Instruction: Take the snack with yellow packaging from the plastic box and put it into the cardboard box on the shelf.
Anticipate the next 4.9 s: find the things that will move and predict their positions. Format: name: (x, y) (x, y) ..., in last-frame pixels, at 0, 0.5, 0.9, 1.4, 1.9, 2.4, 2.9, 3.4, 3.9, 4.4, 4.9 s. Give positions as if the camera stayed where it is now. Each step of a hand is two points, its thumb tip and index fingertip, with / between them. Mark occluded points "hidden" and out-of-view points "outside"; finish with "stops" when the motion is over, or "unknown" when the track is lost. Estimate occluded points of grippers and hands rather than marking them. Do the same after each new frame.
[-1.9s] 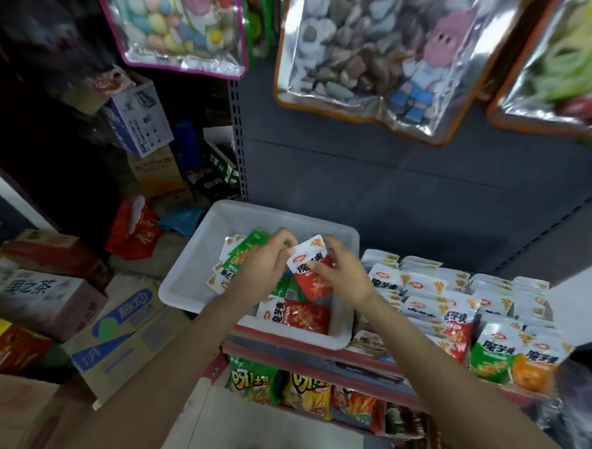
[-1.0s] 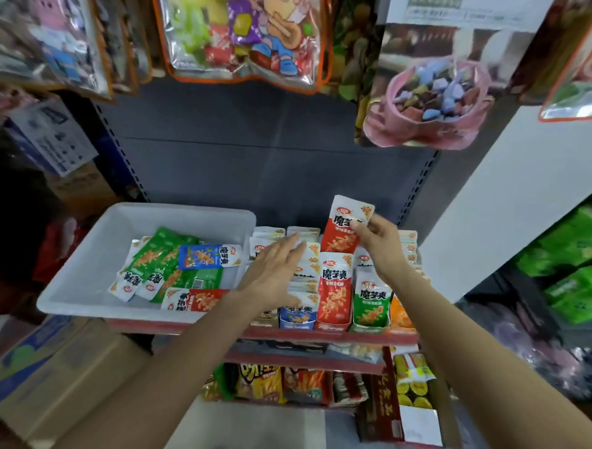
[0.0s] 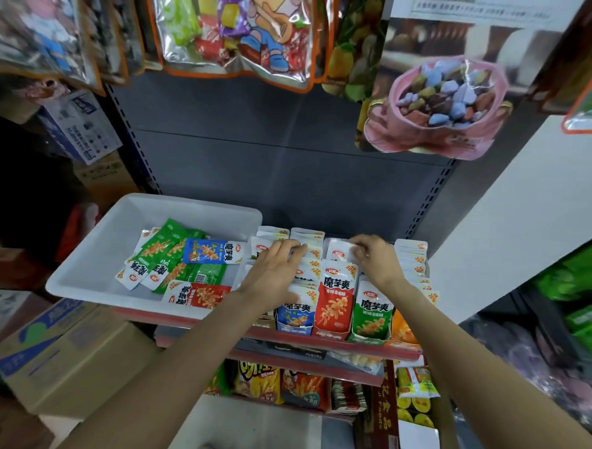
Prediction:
red and white snack packet: (197, 295) (197, 295) (197, 295) (194, 297) (182, 286) (228, 235) (390, 215) (355, 235) (340, 248) hidden hidden
left hand: (302, 292)/(307, 236) (273, 278)/(277, 244) (163, 269)/(169, 273) (167, 291)/(167, 284) (158, 256)/(164, 257) (226, 198)/(228, 185) (338, 265)/(340, 237) (335, 266)/(343, 255) (332, 262)/(339, 252) (210, 240)/(217, 232) (168, 280)/(169, 283)
right hand: (356, 246)/(349, 242) (297, 239)/(288, 232) (193, 271)/(192, 261) (203, 287)/(202, 283) (190, 277)/(188, 273) (235, 228)/(237, 222) (400, 216)/(427, 183) (369, 227)/(370, 215) (364, 257)/(349, 255) (247, 233)/(235, 227) (197, 285)/(197, 287)

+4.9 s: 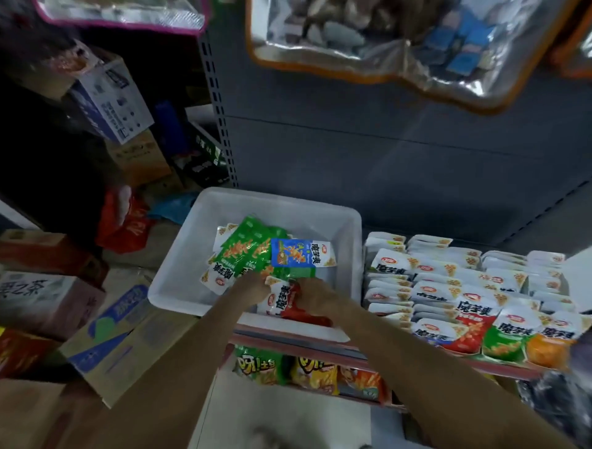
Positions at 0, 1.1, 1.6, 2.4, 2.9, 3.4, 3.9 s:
red and white snack packet: (294, 304) (444, 242) (547, 238) (494, 262) (477, 265) hidden hidden
left hand: (264, 287)/(263, 290) (409, 218)/(407, 206) (477, 301)/(470, 259) (474, 291)/(478, 272) (470, 287)/(478, 271) (432, 269)/(439, 256) (276, 285)/(272, 297)
right hand: (298, 295)/(294, 295) (443, 222)/(453, 196) (577, 223)/(589, 206) (512, 254)/(515, 242) (497, 270)/(484, 267) (470, 258)/(451, 251) (297, 283)/(296, 278)

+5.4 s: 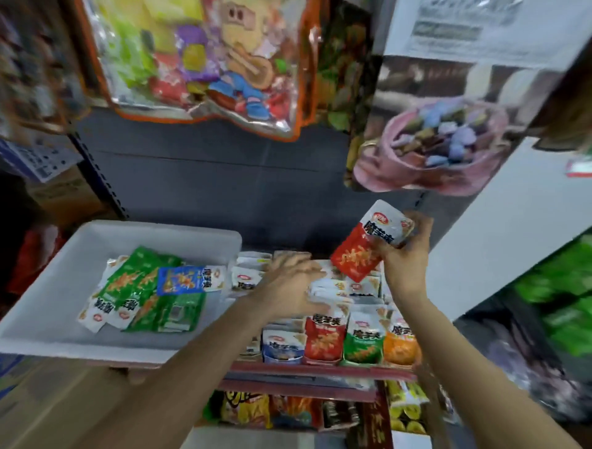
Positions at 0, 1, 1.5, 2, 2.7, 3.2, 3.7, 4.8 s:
red and white snack packet: (371, 241) (328, 277) hidden hidden hidden hidden hidden hidden
blue and white snack packet: (191, 280) (191, 280) (191, 280) (189, 281) (161, 262) (312, 249) (334, 244) (286, 275)
left hand: (332, 305)/(327, 267) (320, 295)/(323, 270) (167, 277)/(173, 274) (146, 294)/(139, 304) (115, 278)/(123, 276) (270, 264)/(270, 262) (292, 307)/(285, 274) (259, 317)/(265, 285)
right hand: (372, 236)/(401, 217) (340, 271)/(333, 267) (183, 272)/(181, 255) (145, 306)/(173, 289) (175, 259)/(208, 232) (333, 246)/(335, 236) (360, 239)/(361, 237) (296, 269)/(285, 257)

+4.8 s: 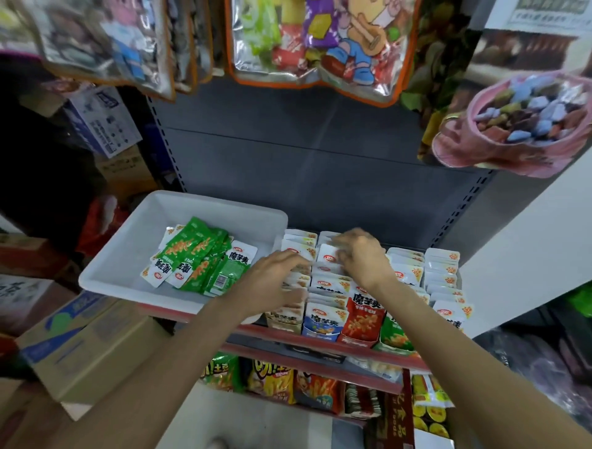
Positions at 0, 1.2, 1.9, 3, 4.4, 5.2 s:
green and white snack packet: (176, 249) (176, 249) (214, 235) (440, 254) hidden hidden
left hand: (307, 287)/(313, 259) (163, 279)/(154, 258) (198, 220)/(197, 222) (409, 310)/(403, 282) (229, 251)/(228, 239) (191, 281)/(171, 267)
right hand: (343, 249)/(332, 236) (207, 278)/(198, 256) (213, 229)/(220, 229) (457, 249)/(458, 240) (266, 233)/(257, 232) (221, 283)/(232, 266)

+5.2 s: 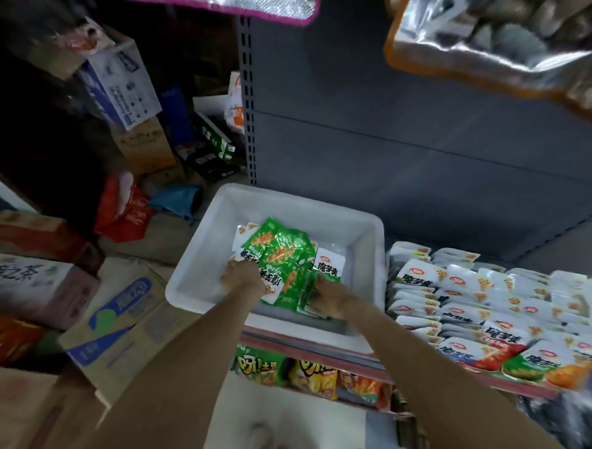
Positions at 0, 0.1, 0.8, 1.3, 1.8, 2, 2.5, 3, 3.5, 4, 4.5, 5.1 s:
green and white snack packet: (280, 260) (282, 259) (408, 236) outside (572, 290) (556, 289) (534, 301) hidden hidden hidden hidden hidden
green and white snack packet: (292, 282) (292, 282) (292, 282) (292, 282) (292, 282) (292, 282) (292, 282) (292, 282) (292, 282) (293, 283) (280, 286) (395, 246)
left hand: (272, 290)/(245, 272) (270, 284)/(249, 271) (403, 211)/(393, 202) outside/(570, 289) (561, 343)/(563, 313) (566, 340)/(568, 313) (563, 339)/(558, 309) (512, 301)/(508, 287) (303, 278)/(297, 276) (280, 295)/(275, 282) (280, 290)/(287, 281) (383, 247)/(374, 219)
right hand: (313, 296)/(316, 274) (315, 296)/(318, 275) (415, 230)/(414, 229) outside outside (591, 291)/outside (568, 295)/(550, 293) (527, 278)/(507, 268) (334, 273)/(329, 271) (309, 295)/(317, 286) (328, 285)/(327, 278) (402, 254)/(415, 249)

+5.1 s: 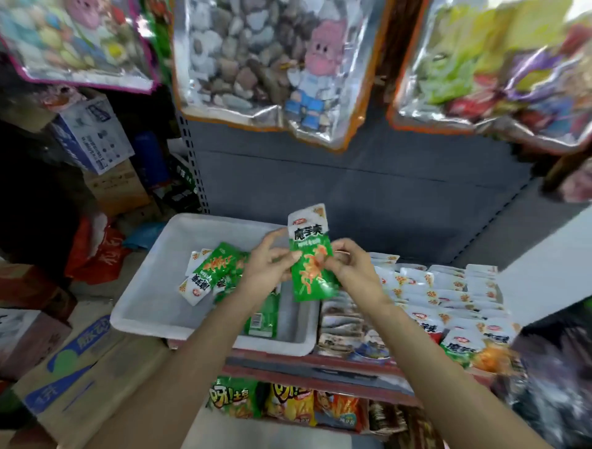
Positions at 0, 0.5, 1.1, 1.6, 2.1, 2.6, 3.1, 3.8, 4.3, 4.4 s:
green and white snack packet: (311, 253) (505, 254) (486, 262) (457, 286) (449, 279) hidden hidden hidden hidden hidden
green and white snack packet: hidden (231, 307) (231, 307) (231, 307) (231, 307) (231, 307) (231, 307) (242, 298) (296, 248) (330, 248)
left hand: (300, 254)/(293, 232) (477, 314)/(460, 267) (467, 329)/(463, 293) (464, 325)/(461, 291) (464, 325)/(460, 290) (338, 280)/(342, 270) (234, 304)/(221, 306) (237, 313)/(229, 309) (284, 275)/(281, 257) (313, 273)/(310, 256)
right hand: (315, 259)/(324, 253) (505, 258)/(520, 241) (488, 267)/(496, 251) (476, 268)/(471, 264) (464, 278)/(452, 274) (353, 259)/(340, 254) (251, 311)/(250, 290) (255, 318)/(255, 310) (304, 239)/(309, 224) (339, 242)/(336, 231)

